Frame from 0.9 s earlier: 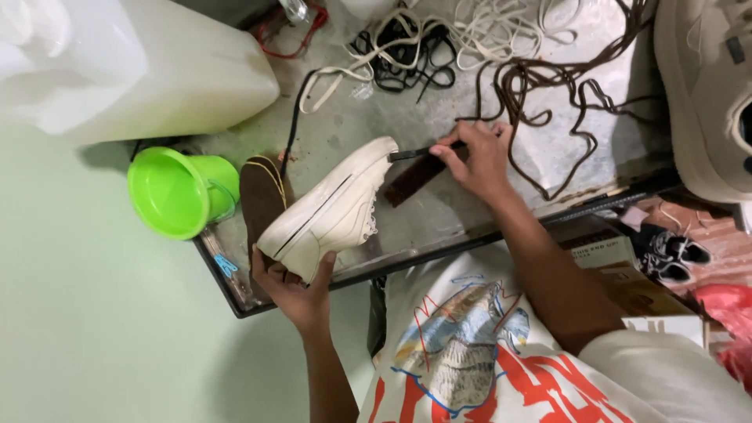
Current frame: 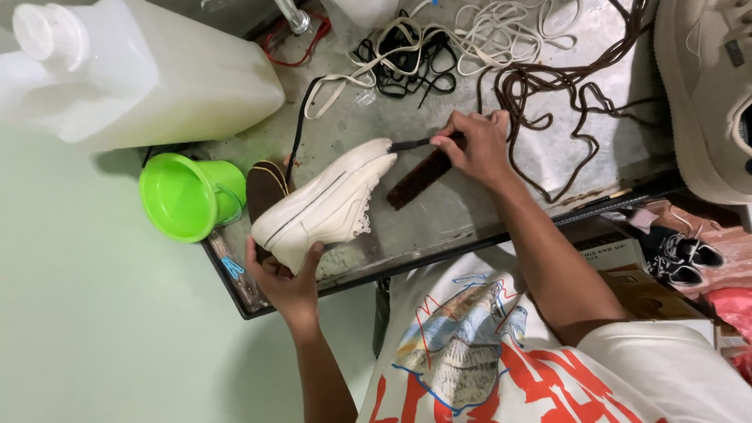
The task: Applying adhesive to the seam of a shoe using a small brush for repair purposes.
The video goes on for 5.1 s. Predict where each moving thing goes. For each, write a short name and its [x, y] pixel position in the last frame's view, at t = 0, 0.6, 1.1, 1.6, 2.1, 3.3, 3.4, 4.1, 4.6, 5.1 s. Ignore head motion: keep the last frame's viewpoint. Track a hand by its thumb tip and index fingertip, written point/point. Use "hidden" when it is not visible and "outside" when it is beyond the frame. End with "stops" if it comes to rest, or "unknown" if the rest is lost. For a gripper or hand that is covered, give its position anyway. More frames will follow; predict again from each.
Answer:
white canvas sneaker: [323, 207] [328, 215] [332, 220] [338, 223] [341, 218] [344, 220] [345, 223] [339, 220] stops
small black toothbrush: [431, 141] [367, 188] [358, 218] [391, 168] [363, 190] [427, 147] [444, 141] [437, 144] [396, 180] [419, 162]
left hand: [317, 245]/[249, 239] [329, 249]/[254, 242] [346, 256]/[260, 246] [353, 261]/[265, 251] [357, 262]/[271, 253] [359, 264]/[272, 254] [359, 263]/[273, 254] [351, 258]/[265, 247] [346, 256]/[261, 245] [353, 256]/[265, 248]
right hand: [427, 141]/[440, 137] [369, 177]/[381, 172] [357, 211]/[372, 204] [386, 174]/[398, 172] [371, 184]/[381, 181] [422, 153]/[433, 154] [444, 143]/[454, 143] [432, 147]/[445, 149] [402, 169]/[417, 170] [411, 162]/[424, 163]

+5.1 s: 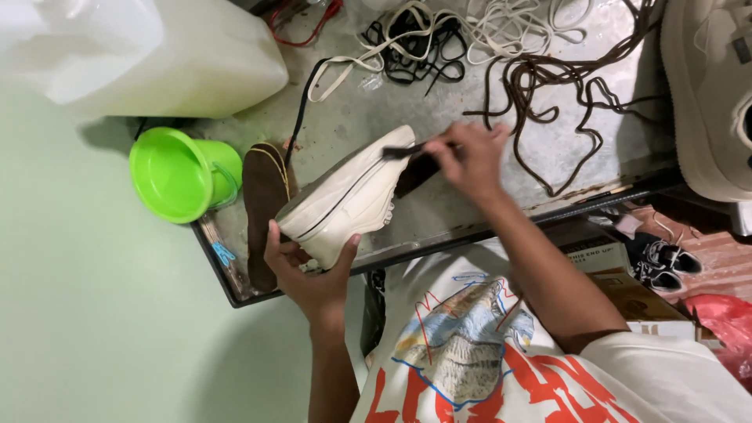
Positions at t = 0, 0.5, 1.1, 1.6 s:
white canvas sneaker: [344, 200] [349, 202] [358, 205] [375, 205]
small black toothbrush: [425, 147] [412, 153] [417, 181] [502, 162]
left hand: [356, 239]/[266, 226] [363, 242]/[273, 228] [368, 258]/[305, 246] [348, 259]/[338, 274]
right hand: [418, 146]/[430, 148] [404, 155]/[417, 150] [426, 182]/[438, 174] [508, 160]/[515, 163]

